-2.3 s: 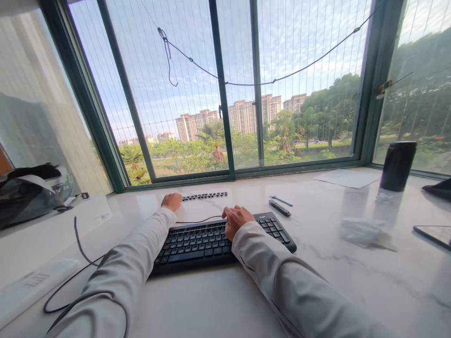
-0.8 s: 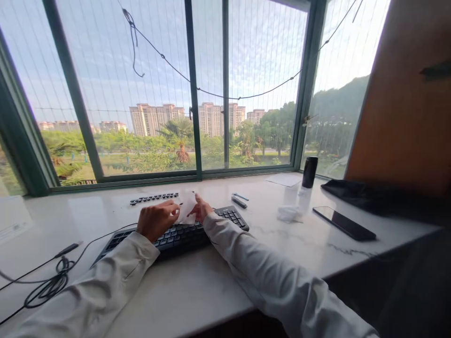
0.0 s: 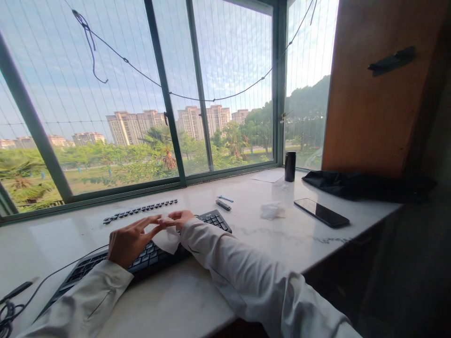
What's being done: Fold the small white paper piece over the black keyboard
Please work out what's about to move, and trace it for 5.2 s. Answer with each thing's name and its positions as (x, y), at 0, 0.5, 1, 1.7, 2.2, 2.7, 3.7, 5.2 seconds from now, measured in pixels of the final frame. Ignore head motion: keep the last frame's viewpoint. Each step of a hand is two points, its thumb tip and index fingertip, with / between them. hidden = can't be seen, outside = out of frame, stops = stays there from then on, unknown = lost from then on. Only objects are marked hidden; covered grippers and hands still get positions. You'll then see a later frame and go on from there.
right hand: (158, 223)/(164, 221) (160, 218)/(164, 223) (160, 223)/(167, 219) (160, 225)/(164, 221) (160, 222)/(164, 219) (160, 223)/(170, 218) (160, 221)/(175, 216) (161, 218)/(166, 215)

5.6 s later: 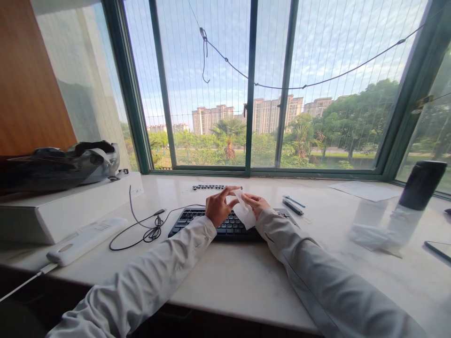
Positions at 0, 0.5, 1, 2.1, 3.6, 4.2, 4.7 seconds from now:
right hand: (242, 195)/(240, 196) (243, 193)/(243, 191) (240, 197)/(239, 193) (241, 196)/(246, 197) (242, 196)/(247, 197) stops

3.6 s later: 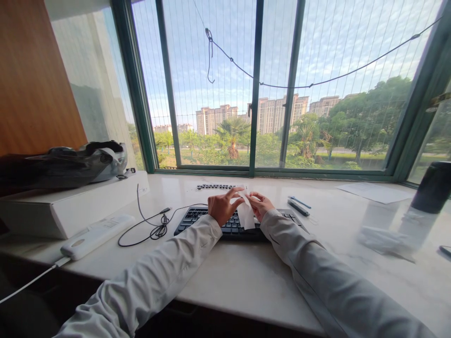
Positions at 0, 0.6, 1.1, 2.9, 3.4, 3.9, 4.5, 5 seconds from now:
right hand: (247, 196)/(252, 197) (248, 196)/(256, 198) (248, 195)/(255, 197) (246, 198)/(260, 201) (245, 197)/(253, 200) stops

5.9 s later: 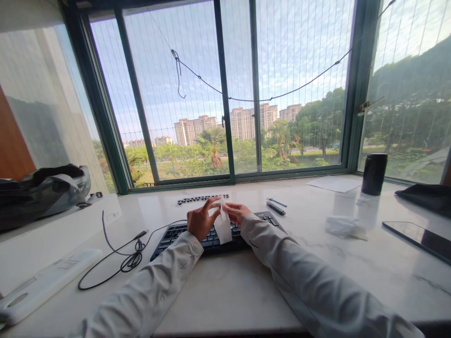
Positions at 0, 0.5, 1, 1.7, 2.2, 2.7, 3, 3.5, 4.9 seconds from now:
left hand: (222, 210)/(219, 198) (222, 216)/(224, 199) (221, 214)/(223, 198) (222, 210)/(221, 197) (222, 211)/(221, 197) (226, 211)/(222, 197) (225, 212)/(222, 197) (224, 214)/(222, 199) (211, 204)/(211, 200)

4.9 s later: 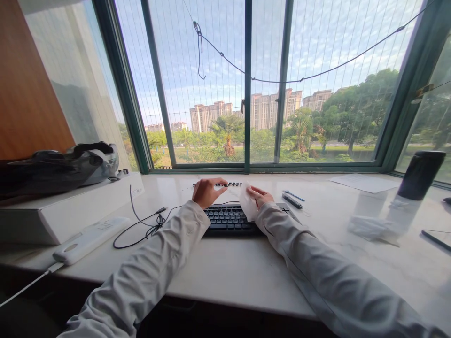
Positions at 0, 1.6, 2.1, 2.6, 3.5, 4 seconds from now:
left hand: (227, 189)/(227, 186) (190, 217)/(193, 212) (191, 217)/(192, 212) (191, 218)/(191, 212) (195, 215)/(193, 212) (195, 212)/(192, 210)

